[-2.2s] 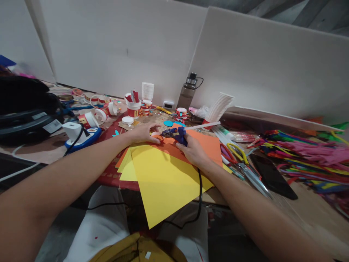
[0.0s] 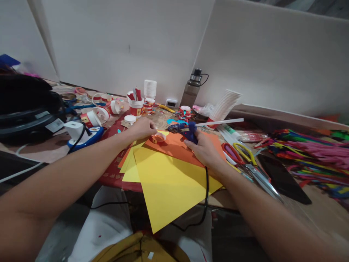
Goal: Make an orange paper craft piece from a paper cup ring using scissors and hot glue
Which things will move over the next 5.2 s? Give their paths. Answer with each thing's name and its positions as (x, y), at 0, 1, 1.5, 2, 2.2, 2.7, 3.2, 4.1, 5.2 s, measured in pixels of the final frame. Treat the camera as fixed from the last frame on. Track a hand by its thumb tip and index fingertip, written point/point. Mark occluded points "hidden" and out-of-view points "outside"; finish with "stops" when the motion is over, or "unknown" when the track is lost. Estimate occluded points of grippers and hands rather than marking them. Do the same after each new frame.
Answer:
blue hot glue gun: (187, 131) (191, 131) (194, 129) (198, 127) (199, 126) (202, 125) (244, 129) (215, 136) (215, 136)
orange paper sheet: (181, 148) (181, 148) (181, 145) (182, 144) (183, 144) (187, 144) (174, 127) (163, 119) (164, 116)
paper cup ring: (159, 138) (161, 142) (162, 135) (162, 137) (163, 138) (163, 137) (147, 119) (140, 107) (144, 106)
yellow and red handled scissors: (250, 164) (250, 164) (250, 164) (250, 164) (250, 164) (250, 164) (250, 164) (250, 164) (258, 163)
left hand: (156, 132)/(154, 134) (160, 135)/(155, 137) (158, 129)/(156, 131) (163, 131)/(161, 131) (168, 134)/(166, 134) (172, 131)/(171, 133) (153, 111)/(156, 109) (144, 101)/(148, 102) (146, 100)/(152, 102)
right hand: (184, 140)/(184, 135) (187, 141)/(186, 134) (189, 139)/(188, 132) (191, 138)/(190, 132) (192, 137)/(191, 130) (196, 135)/(194, 131) (230, 133)/(234, 132) (222, 130)/(220, 132) (256, 148)/(241, 146)

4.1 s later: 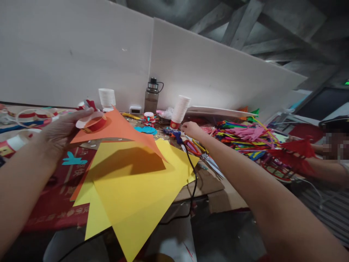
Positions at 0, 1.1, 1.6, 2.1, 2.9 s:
orange paper sheet: (120, 131) (119, 128) (135, 145) (133, 139) (136, 87)
paper cup ring: (92, 122) (96, 120) (109, 138) (108, 138) (124, 100)
yellow and red handled scissors: (201, 153) (208, 151) (208, 145) (208, 135) hidden
left hand: (95, 115)/(101, 115) (98, 113)/(105, 114) (114, 130)/(117, 129) (113, 126)/(116, 123) (114, 91)/(110, 87)
right hand: (181, 129)/(180, 131) (206, 140)/(197, 140) unknown

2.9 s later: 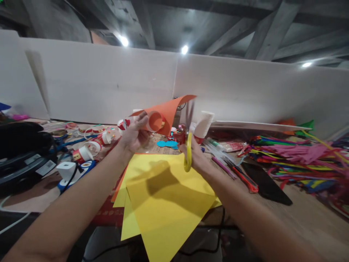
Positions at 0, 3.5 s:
paper cup ring: (155, 122) (166, 127)
left hand: (149, 116)/(146, 112) (165, 126)/(162, 123)

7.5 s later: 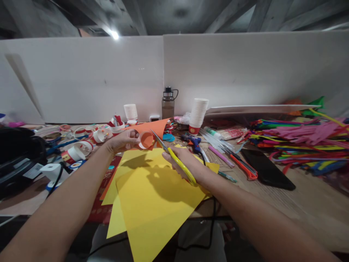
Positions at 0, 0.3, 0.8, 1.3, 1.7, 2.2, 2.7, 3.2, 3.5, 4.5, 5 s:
orange paper sheet: (148, 129) (148, 130) (156, 129) (160, 128) (160, 128) (161, 129) (162, 130) (161, 130) (160, 129) (164, 132) (164, 132)
paper cup ring: (146, 140) (142, 144) (141, 144) (145, 140) (145, 141) (142, 144) (143, 145) (142, 144) (142, 144) (140, 148) (139, 151)
yellow and red handled scissors: (172, 154) (169, 156) (169, 156) (171, 155) (171, 154) (170, 156) (169, 157) (169, 156) (169, 156) (168, 159) (169, 161)
left hand: (142, 142)/(140, 139) (138, 144)/(135, 140) (136, 141)/(139, 134) (142, 139)/(144, 128) (142, 139)/(144, 128) (139, 142)/(143, 130) (139, 142)/(143, 130) (139, 142)/(143, 129) (138, 143)/(143, 130) (137, 145)/(143, 132) (136, 147)/(142, 136)
right hand: (162, 154)/(169, 160) (161, 158)/(168, 164) (162, 159)/(166, 166) (162, 156)/(169, 162) (161, 157)/(169, 163) (162, 159)/(167, 165) (162, 161)/(163, 160) (162, 161)/(163, 160) (161, 159)/(168, 164) (161, 164)/(167, 167) (164, 163)/(168, 168)

